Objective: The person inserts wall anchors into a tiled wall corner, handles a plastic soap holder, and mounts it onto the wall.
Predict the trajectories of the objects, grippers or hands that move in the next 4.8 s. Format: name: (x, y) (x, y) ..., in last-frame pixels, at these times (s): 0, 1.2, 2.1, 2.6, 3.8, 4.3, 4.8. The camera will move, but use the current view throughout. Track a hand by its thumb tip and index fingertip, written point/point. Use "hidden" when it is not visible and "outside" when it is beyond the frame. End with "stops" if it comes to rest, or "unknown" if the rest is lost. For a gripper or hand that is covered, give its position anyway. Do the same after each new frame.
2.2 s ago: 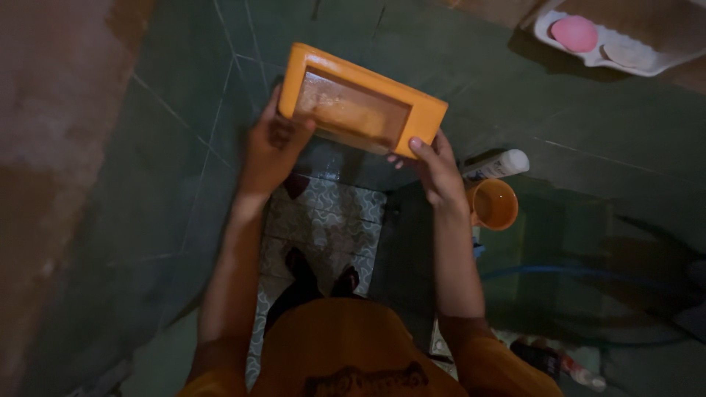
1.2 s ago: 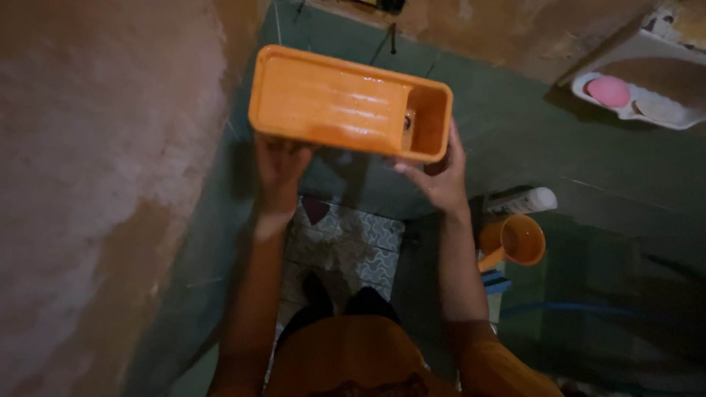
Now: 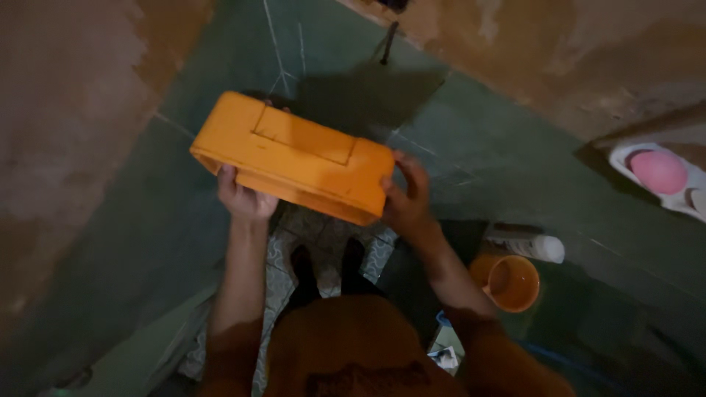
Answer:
orange plastic soap holder: (296, 158) (316, 71) outside outside outside (315, 96) (304, 98)
left hand: (224, 163)/(244, 137) (287, 130)/(217, 60) (268, 9)/outside (241, 3)/outside (263, 23)/outside (294, 120)/(251, 83) (305, 134)/(235, 96)
right hand: (367, 184)/(384, 177) (372, 152)/(417, 97) (385, 82)/(436, 9) (393, 67)/outside (395, 85)/(445, 13) (409, 151)/(444, 115) (385, 147)/(428, 117)

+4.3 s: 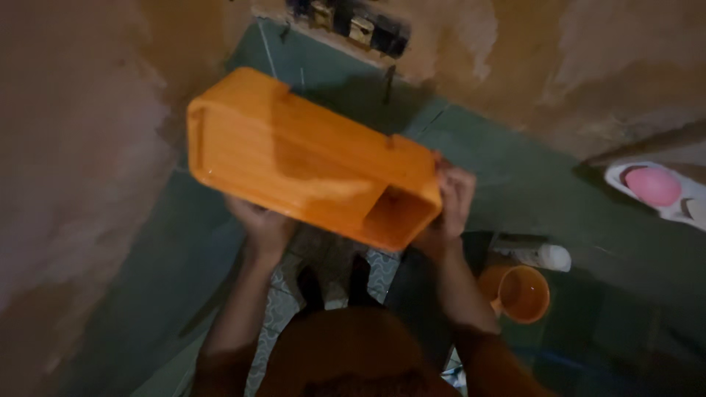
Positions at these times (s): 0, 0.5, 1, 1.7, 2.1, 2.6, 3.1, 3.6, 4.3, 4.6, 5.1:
orange plastic soap holder: (313, 158) (302, 160) (337, 118) (343, 74) (352, 76) (294, 161) (308, 214) (280, 230) (296, 258) (304, 250) (337, 203)
left hand: (294, 180)/(251, 151) (305, 188)/(237, 162) (301, 145)/(242, 106) (294, 114)/(216, 77) (290, 121)/(220, 80) (247, 185)/(203, 164) (260, 252)/(242, 211) (243, 268)/(225, 213) (277, 266)/(230, 235) (298, 257)/(227, 237) (302, 221)/(223, 200)
right hand: (407, 200)/(437, 169) (383, 198)/(422, 175) (393, 176)/(448, 121) (404, 166)/(450, 88) (412, 167)/(459, 87) (358, 215)/(415, 155) (410, 257)/(420, 225) (345, 271)/(358, 274) (340, 295)/(352, 309) (344, 283)/(368, 289) (383, 259)/(432, 215)

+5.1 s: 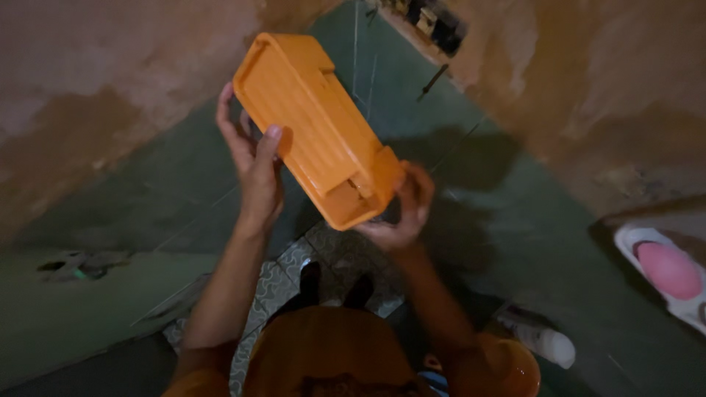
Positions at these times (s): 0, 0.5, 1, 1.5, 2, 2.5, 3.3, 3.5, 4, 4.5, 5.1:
orange plastic soap holder: (317, 131) (357, 69) (375, 28) outside outside outside outside outside outside outside outside
left hand: (277, 128)/(228, 87) (317, 108)/(247, 56) (331, 79)/(260, 17) outside outside outside outside (365, 3)/outside (371, 12)/outside (378, 11)/outside (376, 21)/outside
right hand: (345, 213)/(397, 179) (397, 164)/(465, 98) (419, 140)/(493, 74) (446, 62)/(522, 4) (457, 37)/outside (454, 31)/outside (447, 47)/(485, 24) (447, 55)/(482, 31) (448, 63)/(486, 39) (449, 70)/(490, 40) (427, 79)/(494, 44)

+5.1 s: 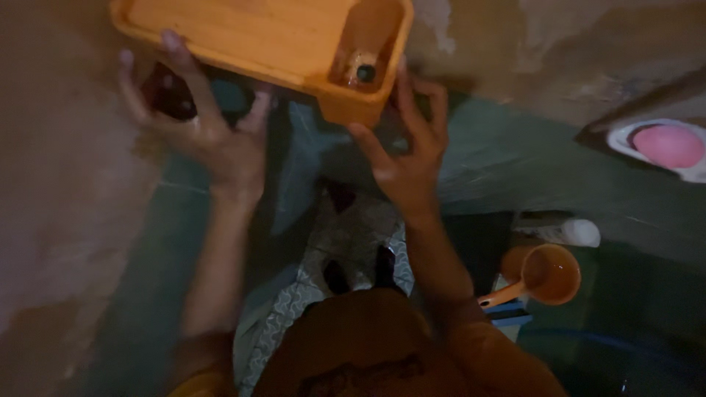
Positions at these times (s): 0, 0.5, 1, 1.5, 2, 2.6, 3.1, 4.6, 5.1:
orange plastic soap holder: (265, 44) (290, 64) (302, 72) (310, 74) (306, 66) (291, 54) (316, 70) (292, 64) (295, 66)
left hand: (269, 92)/(178, 55) (264, 101)/(184, 58) (263, 100)/(186, 60) (263, 97)/(201, 58) (265, 92)/(210, 51) (256, 94)/(211, 56) (256, 97)/(221, 58) (254, 97)/(220, 72) (257, 100)/(222, 74)
right hand: (350, 127)/(397, 71) (352, 127)/(404, 75) (354, 140)/(419, 84) (343, 144)/(420, 88) (338, 124)/(403, 64) (340, 120)/(400, 64) (343, 126)/(408, 69) (341, 126)/(403, 63) (341, 128)/(406, 61)

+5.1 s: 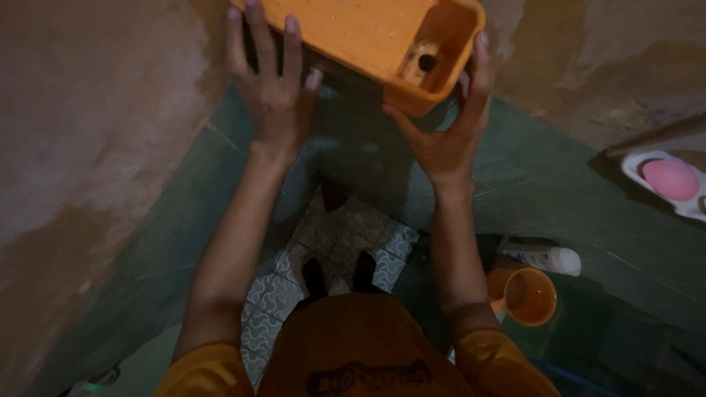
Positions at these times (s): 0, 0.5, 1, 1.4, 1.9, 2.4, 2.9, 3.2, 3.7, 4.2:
orange plastic soap holder: (361, 39) (370, 28) (361, 33) (355, 36) (348, 38) (343, 74) (322, 147) (361, 166) (359, 195) (345, 235)
left hand: (307, 68)/(293, 31) (306, 47)/(303, 0) (304, 57)/(305, 19) (302, 65)/(301, 31) (306, 66)/(293, 39) (314, 95)/(289, 95) (299, 152)/(248, 144) (329, 198)/(259, 174) (350, 234)/(336, 198) (339, 269)/(324, 216)
right hand: (387, 109)/(475, 50) (382, 102)/(480, 44) (380, 101)/(469, 52) (381, 106)/(474, 52) (377, 110)/(476, 48) (377, 147)/(480, 97) (358, 198)/(419, 151) (403, 216)/(453, 206) (381, 256)/(409, 269) (369, 317)/(396, 283)

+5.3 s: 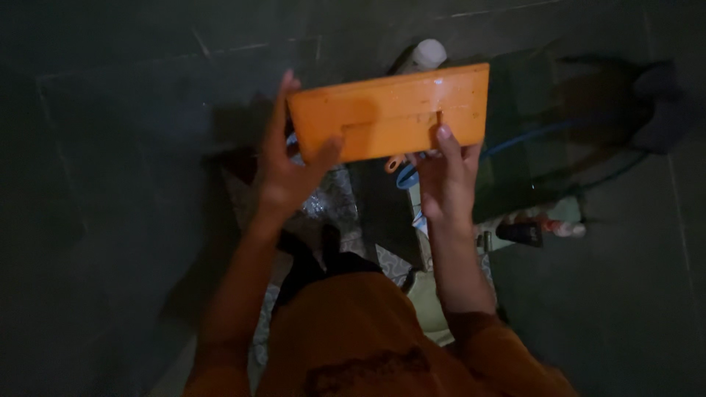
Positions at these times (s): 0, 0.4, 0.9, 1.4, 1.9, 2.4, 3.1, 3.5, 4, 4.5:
orange plastic soap holder: (388, 112) (335, 73) (174, 77) (137, 89) (148, 86) (129, 99) (77, 108) (111, 111) (150, 116) (126, 97)
left hand: (338, 144)/(289, 83) (303, 151)/(174, 54) (149, 162)/outside (90, 165)/outside (125, 167)/outside (138, 195)/outside (127, 185)/outside (152, 160)/(19, 159) (170, 142)/(72, 136) (150, 129)/(43, 122)
right hand: (447, 131)/(459, 112) (398, 118)/(427, 66) (278, 121)/(309, 75) (253, 122)/(277, 73) (254, 117)/(268, 72) (233, 123)/(237, 64) (174, 50)/(179, 19) (178, 49)/(172, 31) (197, 76)/(195, 67) (177, 70)/(164, 47)

